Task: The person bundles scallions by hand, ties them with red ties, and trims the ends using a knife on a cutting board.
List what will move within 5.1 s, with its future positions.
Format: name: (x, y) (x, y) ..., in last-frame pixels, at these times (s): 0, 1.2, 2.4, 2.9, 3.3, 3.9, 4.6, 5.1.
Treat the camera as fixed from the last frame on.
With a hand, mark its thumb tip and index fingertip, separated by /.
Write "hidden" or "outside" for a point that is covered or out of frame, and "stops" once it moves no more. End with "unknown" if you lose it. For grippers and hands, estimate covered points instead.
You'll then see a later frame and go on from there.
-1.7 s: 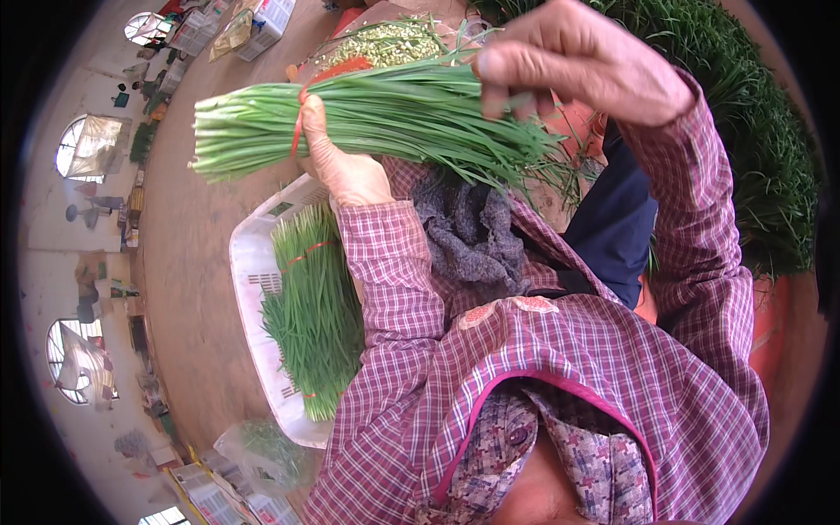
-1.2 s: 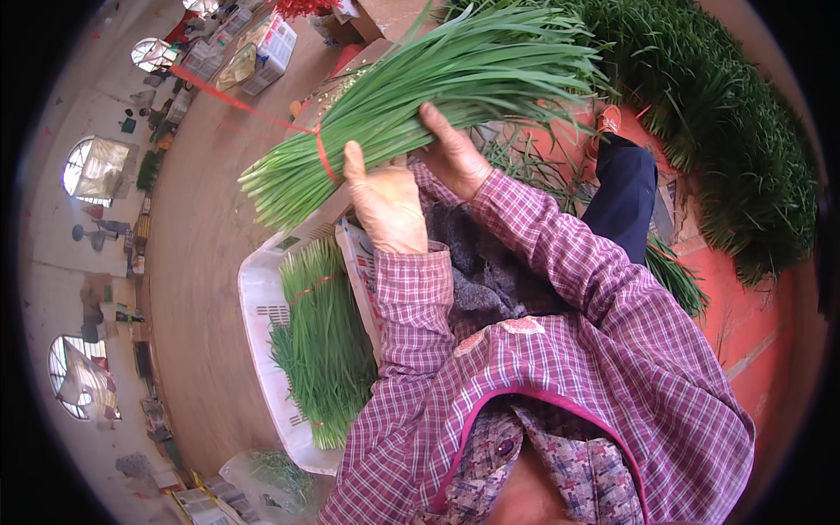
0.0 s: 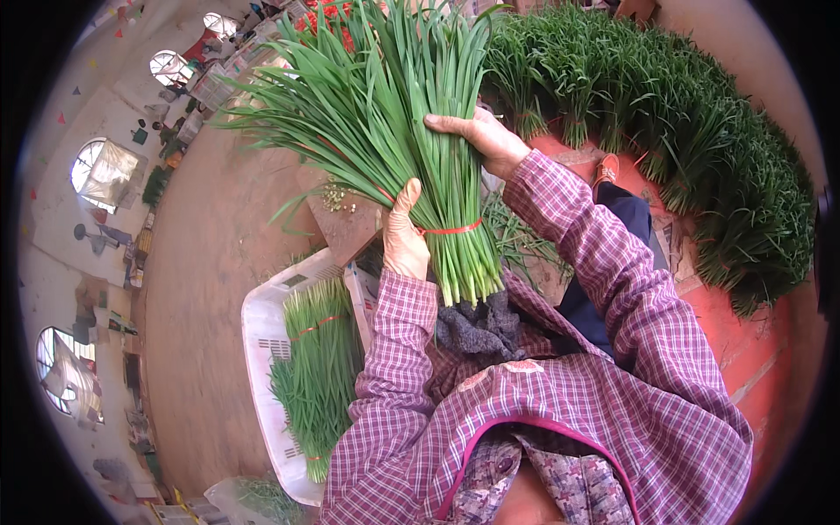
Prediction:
scallion bundle with red tie: (413, 151) (509, 135) (653, 316) (653, 316) (653, 316) hidden hidden hidden
scallion bundle with red tie: hidden hidden (745, 257) (735, 252) (732, 218) (426, 122) (411, 199) (422, 177)
knife with wooden handle: hidden hidden (419, 172) (419, 172) (419, 172) (419, 172) (500, 179) (529, 166)
left hand: (410, 184)/(416, 168) (503, 138)/(507, 134) (505, 157)/(517, 162) (474, 161)/(481, 167) (546, 171)/(541, 163) (490, 131)/(482, 102) (396, 200)/(416, 196) (413, 154)/(402, 129)
right hand: (428, 120)/(421, 108) (531, 191)/(522, 154) (698, 292)/(707, 307) (736, 249)/(751, 267) (740, 217)/(745, 213) (461, 102)/(475, 66) (501, 186)/(508, 171) (539, 175)/(540, 156)

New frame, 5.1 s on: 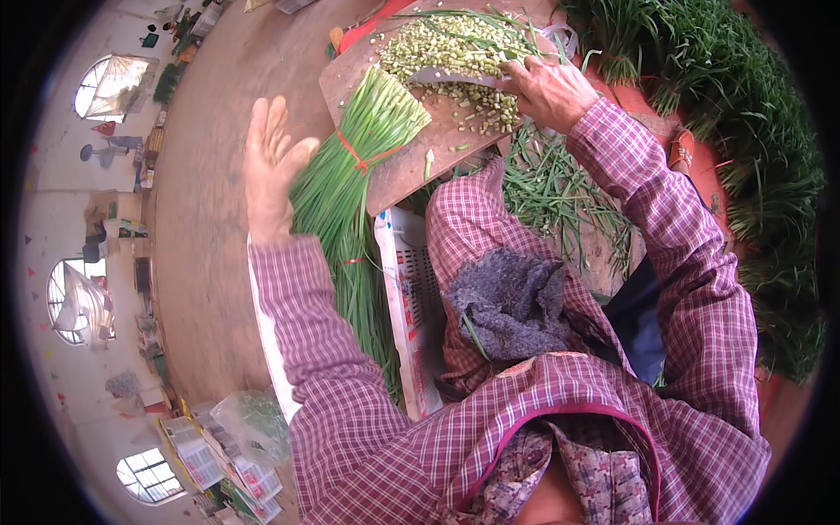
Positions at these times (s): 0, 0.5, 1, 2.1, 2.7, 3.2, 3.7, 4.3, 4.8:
scallion bundle with red tie: (341, 171) (335, 171) (332, 169) (319, 171) (305, 184) (249, 201) (300, 211) (291, 175) (338, 173)
knife with wooden handle: (488, 81) (478, 91) (467, 124) (444, 64) (427, 75) (409, 87) stops
left hand: (309, 145)/(274, 108) (428, 147)/(378, 76) (422, 132)/(381, 86) (422, 138)/(368, 70) (445, 258)/(424, 224) (243, 257)/(265, 197) (288, 257)/(277, 221) (307, 219)/(263, 179) (294, 296)/(291, 238)
right hand: (516, 94)/(507, 64) (501, 131)/(511, 123) (493, 160)/(503, 145) (452, 83)/(463, 65) (348, 161)/(286, 138) (294, 241)/(300, 176) (317, 189)/(318, 157) (356, 250)/(389, 139) (364, 234)/(362, 164)

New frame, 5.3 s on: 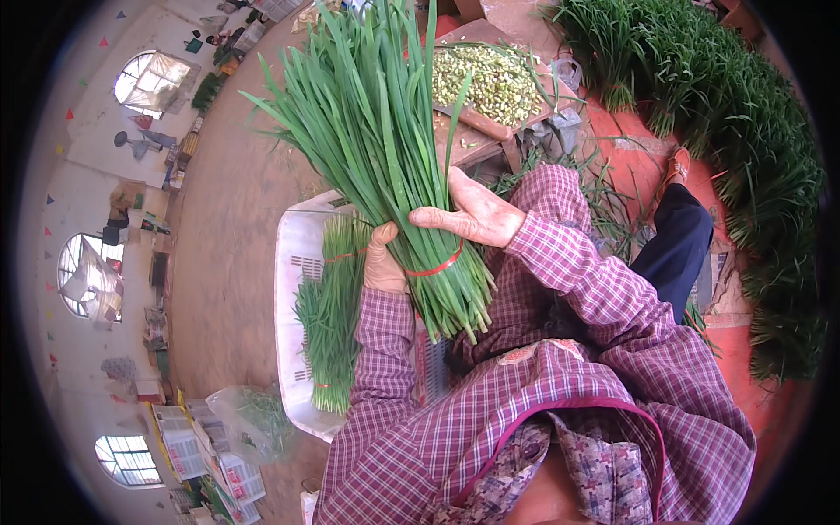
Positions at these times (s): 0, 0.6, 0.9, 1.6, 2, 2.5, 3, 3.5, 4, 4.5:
scallion bundle with red tie: (391, 177) (382, 190) (382, 190) (381, 198) (379, 200) (374, 197) (377, 201) (380, 200) (386, 201) (385, 194)
left hand: (390, 227)/(403, 193) (373, 245)/(394, 211) (363, 250)/(384, 218) (359, 247)/(377, 221) (366, 248)/(379, 217) (368, 246)/(380, 215) (370, 253)/(382, 222) (363, 259)/(379, 224) (374, 256)/(387, 219) (391, 250)/(377, 212)
right hand: (415, 225)/(419, 160) (462, 98)/(458, 84) (436, 119)/(436, 99) (420, 143)/(424, 130) (411, 151)/(414, 149) (474, 79)/(473, 97) (413, 110)/(414, 99) (400, 127)/(403, 113) (410, 123)/(410, 106) (453, 54)/(456, 61)

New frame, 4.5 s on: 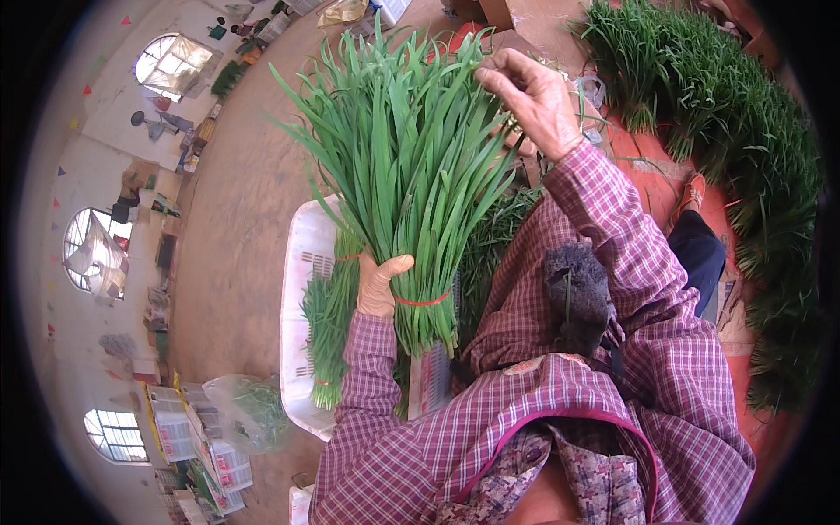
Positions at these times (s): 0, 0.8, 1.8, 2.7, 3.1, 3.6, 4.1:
scallion bundle with red tie: (409, 203) (447, 207) (423, 205) (406, 206) (431, 176) (407, 258) (432, 295)
left hand: (412, 259)/(400, 220) (457, 234)/(432, 202) (423, 212)/(408, 185) (347, 186)/(401, 172) (367, 243)/(406, 217) (410, 266)/(364, 174) (430, 289)/(428, 229)
right hand: (487, 73)/(490, 79) (402, 126)/(409, 124) (444, 193)/(462, 181) (463, 215)/(428, 156) (407, 191)/(425, 85) (402, 214)/(411, 161) (475, 195)/(457, 150)

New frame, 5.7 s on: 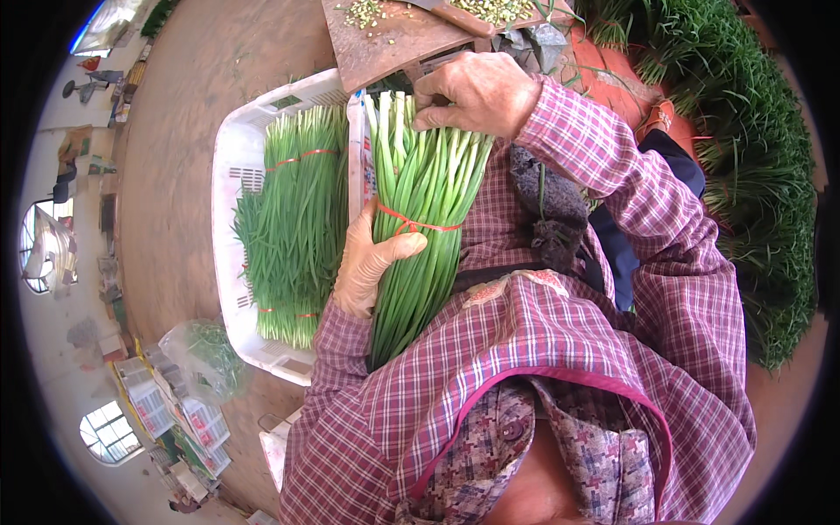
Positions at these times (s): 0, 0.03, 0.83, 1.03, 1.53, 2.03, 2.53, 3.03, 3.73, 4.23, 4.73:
scallion bundle with red tie: (415, 236) (415, 237) (410, 244) (394, 238) (385, 228) (386, 228) (381, 231) (387, 232) (393, 233) (396, 230) (422, 243)
gray knitted cloth: (551, 203) (551, 203) (551, 203) (551, 203) (551, 203) (551, 203) (551, 203) (551, 203) (551, 203) (556, 186) (428, 96)
single scallion stalk: hidden hidden hidden hidden hidden hidden hidden (450, 117) (501, 82) hidden hidden
left hand: (420, 240)/(409, 191) (419, 240)/(408, 191) (412, 235)/(409, 191) (378, 232)/(386, 187) (359, 219)/(386, 175) (365, 225)/(380, 185) (350, 230)/(378, 196) (351, 230)/(386, 193) (346, 230)/(386, 193) (352, 216)/(408, 181) (397, 224)/(417, 198)
right hand: (422, 126)/(435, 108) (419, 127)/(434, 109) (413, 121)/(405, 106) (455, 40)/(449, 28) (399, 130)/(415, 92) (408, 93)/(410, 74) (417, 116)/(430, 64) (459, 70)/(473, 59) outside (565, 244)/(559, 211) (433, 154)/(426, 110)

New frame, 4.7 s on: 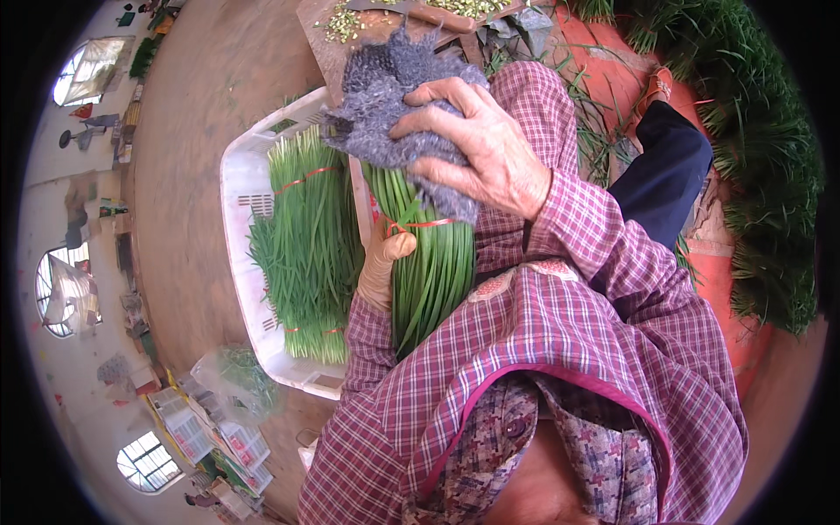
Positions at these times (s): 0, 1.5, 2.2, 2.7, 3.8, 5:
scallion bundle with red tie: (427, 249) (205, 310) (286, 236) (292, 230) (239, 251) (239, 251)
gray knitted cloth: (400, 115) (372, 88) (287, 85) (282, 82) (288, 195) (284, 176)
left hand: (399, 235)/(418, 206) (211, 282)/(171, 255) (280, 206)/(263, 193) (280, 189)/(266, 190) (251, 205)/(254, 195) (284, 170)/(275, 170)
right hand: (418, 167)/(405, 126) (445, 63)/(425, 42) (437, 84)/(424, 59) (436, 87)/(415, 66) (296, 164)/(301, 137) (407, 157)/(403, 146)

